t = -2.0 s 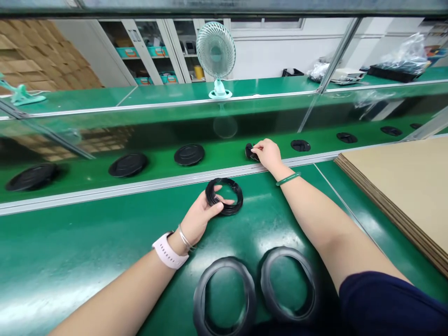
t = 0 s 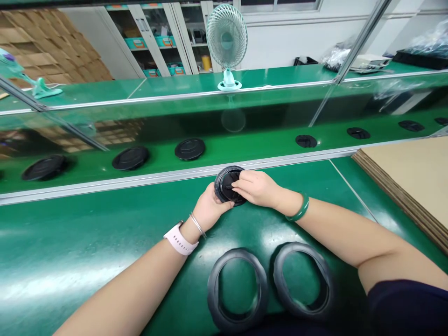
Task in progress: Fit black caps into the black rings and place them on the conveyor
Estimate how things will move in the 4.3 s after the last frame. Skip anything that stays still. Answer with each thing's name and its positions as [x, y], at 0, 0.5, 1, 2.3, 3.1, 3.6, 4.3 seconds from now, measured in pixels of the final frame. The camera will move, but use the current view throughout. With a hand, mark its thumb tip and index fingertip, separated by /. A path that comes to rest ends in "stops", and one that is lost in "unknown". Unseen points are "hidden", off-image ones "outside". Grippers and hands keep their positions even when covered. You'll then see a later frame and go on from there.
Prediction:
black plastic ring: [231, 186] [233, 186] [233, 186] [230, 193] [237, 173] [227, 159] [226, 147]
black round cap: [232, 186] [235, 186] [234, 186] [230, 193] [237, 173] [227, 159] [226, 146]
black plastic ring: [237, 289] [237, 289] [237, 289] [237, 289] [238, 250] [238, 230] [244, 197]
black round cap: [306, 141] [306, 141] [306, 141] [306, 141] [306, 141] [306, 141] [286, 143]
left hand: [237, 203]/[226, 186] [236, 205]/[226, 187] [237, 205]/[226, 187] [230, 190]/[223, 184] [285, 311]/[254, 286] [257, 255]/[250, 243] [245, 219]/[238, 205]
right hand: [235, 188]/[235, 190] [235, 188]/[234, 188] [235, 188]/[227, 181] [233, 193]/[230, 175] [249, 159]/[255, 156] [246, 148]/[246, 146] [286, 142]/[285, 141]

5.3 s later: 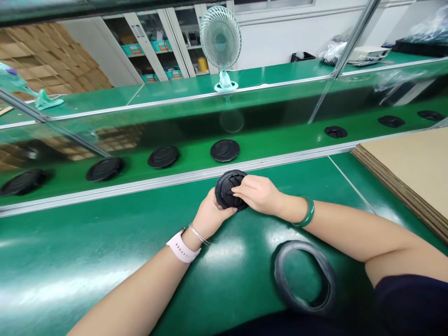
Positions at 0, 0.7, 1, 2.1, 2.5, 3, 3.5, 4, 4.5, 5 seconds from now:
black plastic ring: [232, 190] [234, 191] [234, 192] [233, 192] [235, 191] [233, 193] [244, 162] [258, 141] stops
black round cap: [233, 190] [234, 191] [234, 192] [233, 192] [235, 191] [233, 193] [244, 162] [258, 140] stops
black plastic ring: [304, 277] [304, 277] [304, 277] [304, 277] [304, 277] [304, 277] [304, 277] [262, 219] [241, 193] [217, 182]
black round cap: [335, 132] [335, 132] [335, 132] [335, 132] [335, 132] [335, 132] [335, 132] [335, 132] [309, 139] [270, 143]
left hand: [238, 209]/[228, 189] [239, 210]/[228, 191] [239, 210]/[229, 193] [238, 210]/[226, 190] [241, 211]/[226, 188] [230, 194]/[224, 188] [231, 197]/[219, 181] [255, 230]/[257, 232] [238, 199]/[238, 194] [232, 196]/[220, 180]
right hand: [237, 193]/[234, 193] [235, 192]/[234, 192] [237, 192]/[235, 193] [233, 193]/[227, 187] [238, 178]/[240, 178] [234, 191]/[234, 178] [244, 167]/[245, 155] [306, 138]/[308, 127] [305, 140]/[305, 138] [273, 141]/[273, 142]

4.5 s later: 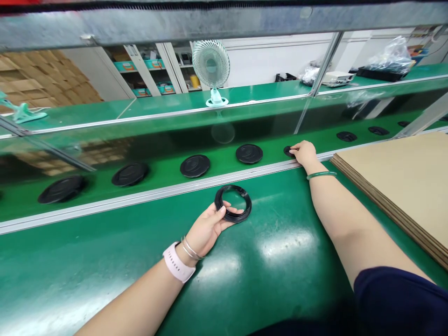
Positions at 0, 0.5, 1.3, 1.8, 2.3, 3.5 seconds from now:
black plastic ring: [233, 203] [209, 193] [226, 200] stops
black round cap: [290, 151] [250, 159] [225, 200] stops
left hand: [229, 209]/[230, 204] [224, 206]/[212, 191] [232, 217]/[220, 199] [231, 218]/[220, 200] stops
right hand: [291, 151]/[291, 149] [262, 153]/[261, 154] [230, 202]/[228, 202] [230, 202]/[228, 204] [229, 202]/[228, 203] [229, 203]/[222, 196]

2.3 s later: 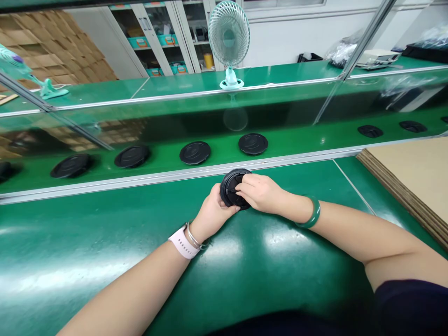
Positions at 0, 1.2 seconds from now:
right hand: [240, 191]/[238, 192] [239, 192]/[233, 184]

